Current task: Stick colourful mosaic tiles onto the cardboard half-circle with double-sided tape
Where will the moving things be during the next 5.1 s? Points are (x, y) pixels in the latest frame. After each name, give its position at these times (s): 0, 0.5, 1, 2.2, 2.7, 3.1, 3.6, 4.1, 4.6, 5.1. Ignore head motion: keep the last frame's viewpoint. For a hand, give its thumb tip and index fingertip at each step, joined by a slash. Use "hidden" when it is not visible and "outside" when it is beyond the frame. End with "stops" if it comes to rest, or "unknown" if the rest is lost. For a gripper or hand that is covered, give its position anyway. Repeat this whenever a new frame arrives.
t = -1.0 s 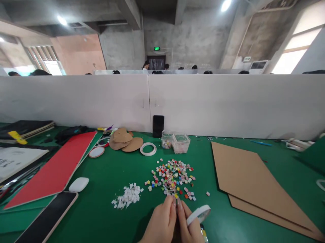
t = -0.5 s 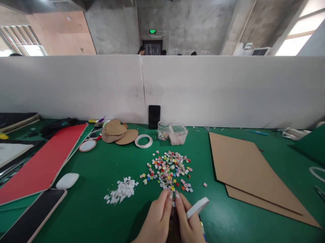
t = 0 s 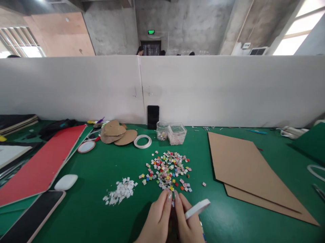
white double-sided tape roll: (198, 209) (199, 210) (196, 210) (196, 208) (196, 206) (196, 205) (195, 202) (198, 204) stops
left hand: (170, 195)/(174, 195) (166, 197)/(168, 192) (169, 199)/(173, 207) (168, 200)/(170, 211) (171, 200)/(172, 211) (174, 198)/(171, 211) (174, 194)/(169, 207) (168, 188)/(171, 199) (164, 186)/(161, 198) (163, 184)/(160, 196)
right hand: (173, 202)/(171, 194) (175, 202)/(171, 194) (173, 201)/(167, 194) (174, 196)/(167, 192) (175, 198)/(167, 192) (175, 197)/(166, 193) (177, 194)/(167, 191) (176, 193)/(169, 198) (174, 195)/(168, 197) (174, 196)/(169, 195)

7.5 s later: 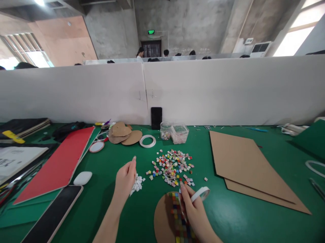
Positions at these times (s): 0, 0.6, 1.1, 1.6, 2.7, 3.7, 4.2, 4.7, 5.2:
white double-sided tape roll: (200, 195) (200, 195) (200, 196) (200, 196) (200, 196) (200, 196) (199, 196) (194, 202) (187, 206)
small blue mosaic tile: hidden hidden hidden hidden hidden hidden (156, 174) (178, 187) hidden
left hand: (137, 160)/(133, 176) (136, 174)/(133, 173) (139, 170)/(134, 173) (137, 174)/(136, 171) (138, 171)/(135, 176) (139, 168)/(140, 167) (164, 175)/(162, 177) (176, 192)/(180, 190) (172, 191)/(178, 176)
right hand: (181, 186)/(178, 196) (181, 187)/(181, 200) (181, 186)/(178, 197) (181, 186)/(179, 198) (181, 187)/(179, 198) (181, 187)/(179, 200) (179, 187)/(178, 200) (179, 185)/(178, 203) (172, 232)/(182, 242)

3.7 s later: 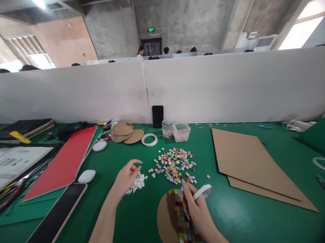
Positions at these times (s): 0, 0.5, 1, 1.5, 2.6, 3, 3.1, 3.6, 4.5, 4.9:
white double-sided tape roll: (203, 193) (201, 193) (196, 199) (189, 203) (183, 189) (180, 186) (181, 185) (182, 185) (176, 188) (177, 188)
small blue mosaic tile: hidden (158, 172) (180, 185) hidden hidden hidden hidden hidden hidden hidden
left hand: (141, 166)/(142, 165) (166, 172)/(164, 174) (178, 189)/(182, 188) (175, 188)/(180, 174) (171, 181)/(175, 169) (168, 178)/(172, 168) (168, 178)/(172, 168) (169, 180)/(175, 170) (164, 168)/(168, 178) (165, 169)/(168, 181)
right hand: (183, 185)/(181, 197) (181, 184)/(180, 197) (181, 182)/(180, 200) (175, 228)/(184, 238) (182, 186)/(176, 192) (182, 187)/(175, 193) (182, 188)/(175, 193) (182, 188)/(176, 192) (180, 192)/(175, 202) (180, 192)/(175, 201)

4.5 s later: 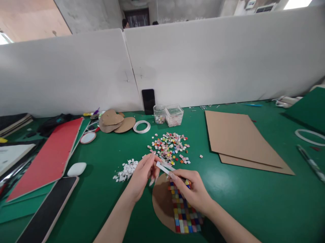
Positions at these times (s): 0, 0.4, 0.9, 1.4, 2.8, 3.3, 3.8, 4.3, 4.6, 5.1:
white double-sided tape roll: (169, 171) (169, 171) (169, 171) (169, 172) (176, 195) (169, 178) (169, 179) (186, 210) (189, 214) (190, 221)
left hand: (155, 154)/(161, 163) (157, 155)/(160, 165) (160, 157)/(159, 166) (159, 156)/(158, 167) (172, 183)/(164, 173) (158, 161)/(160, 157) (161, 167)/(160, 157) (178, 218)/(174, 194) (179, 229)/(177, 201) outside/(168, 213)
right hand: (172, 175)/(168, 184) (172, 175)/(168, 184) (172, 175)/(167, 183) (172, 176)/(167, 184) (185, 183)/(184, 200) (174, 180)/(171, 190) (175, 180)/(171, 191) (194, 206)/(190, 217) (198, 209)/(192, 220) (209, 211)/(203, 217)

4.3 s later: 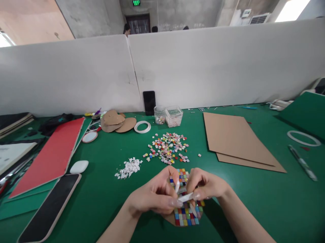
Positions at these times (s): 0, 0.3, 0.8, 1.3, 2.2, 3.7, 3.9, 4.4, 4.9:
white double-sided tape roll: (186, 200) (188, 204) (189, 210) (189, 156) (189, 175) (207, 177) (208, 179) (209, 181) (210, 182)
small blue mosaic tile: hidden hidden hidden (168, 164) (176, 175) (189, 175) (190, 176) stops
left hand: (178, 206)/(175, 185) (179, 214)/(177, 191) (168, 232)/(169, 203) (168, 166)/(165, 157) (177, 173)/(172, 158) (186, 179)/(189, 162) (187, 180)/(189, 163) stops
right hand: (193, 197)/(189, 209) (196, 200)/(191, 211) (206, 202)/(201, 209) (200, 150)/(200, 164) (174, 170)/(178, 185) (190, 165)/(187, 183) (191, 167)/(186, 184) (194, 169)/(187, 185) (194, 169)/(190, 183)

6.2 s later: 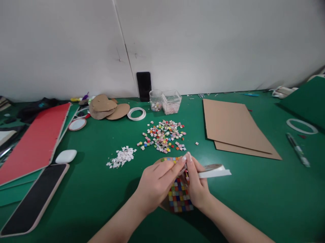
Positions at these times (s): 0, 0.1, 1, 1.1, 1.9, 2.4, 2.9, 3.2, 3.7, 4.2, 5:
white double-sided tape roll: (209, 171) (210, 171) (210, 171) (210, 171) (207, 169) (211, 176) (214, 180) (213, 179) (212, 179) (210, 179) (209, 173)
small blue mosaic tile: (185, 166) (185, 166) (184, 165) (184, 166) (180, 166) (179, 171) (179, 173) (179, 173) (178, 172) (177, 172) (180, 172)
left hand: (175, 174)/(186, 157) (175, 174)/(186, 157) (177, 173)/(186, 160) (176, 173)/(186, 160) (174, 171)/(178, 185) (173, 172)/(179, 186) (175, 174)/(177, 187) (176, 175)/(177, 186) (174, 173)/(176, 186) (173, 174)/(175, 187) (175, 173)/(180, 190)
right hand: (188, 164)/(183, 154) (187, 165)/(183, 155) (185, 168)/(184, 156) (184, 169)/(183, 158) (182, 160)/(179, 174) (183, 169)/(176, 177) (184, 171)/(177, 178) (182, 170)/(178, 178) (182, 170)/(177, 179) (179, 169)/(176, 178) (182, 165)/(177, 178)

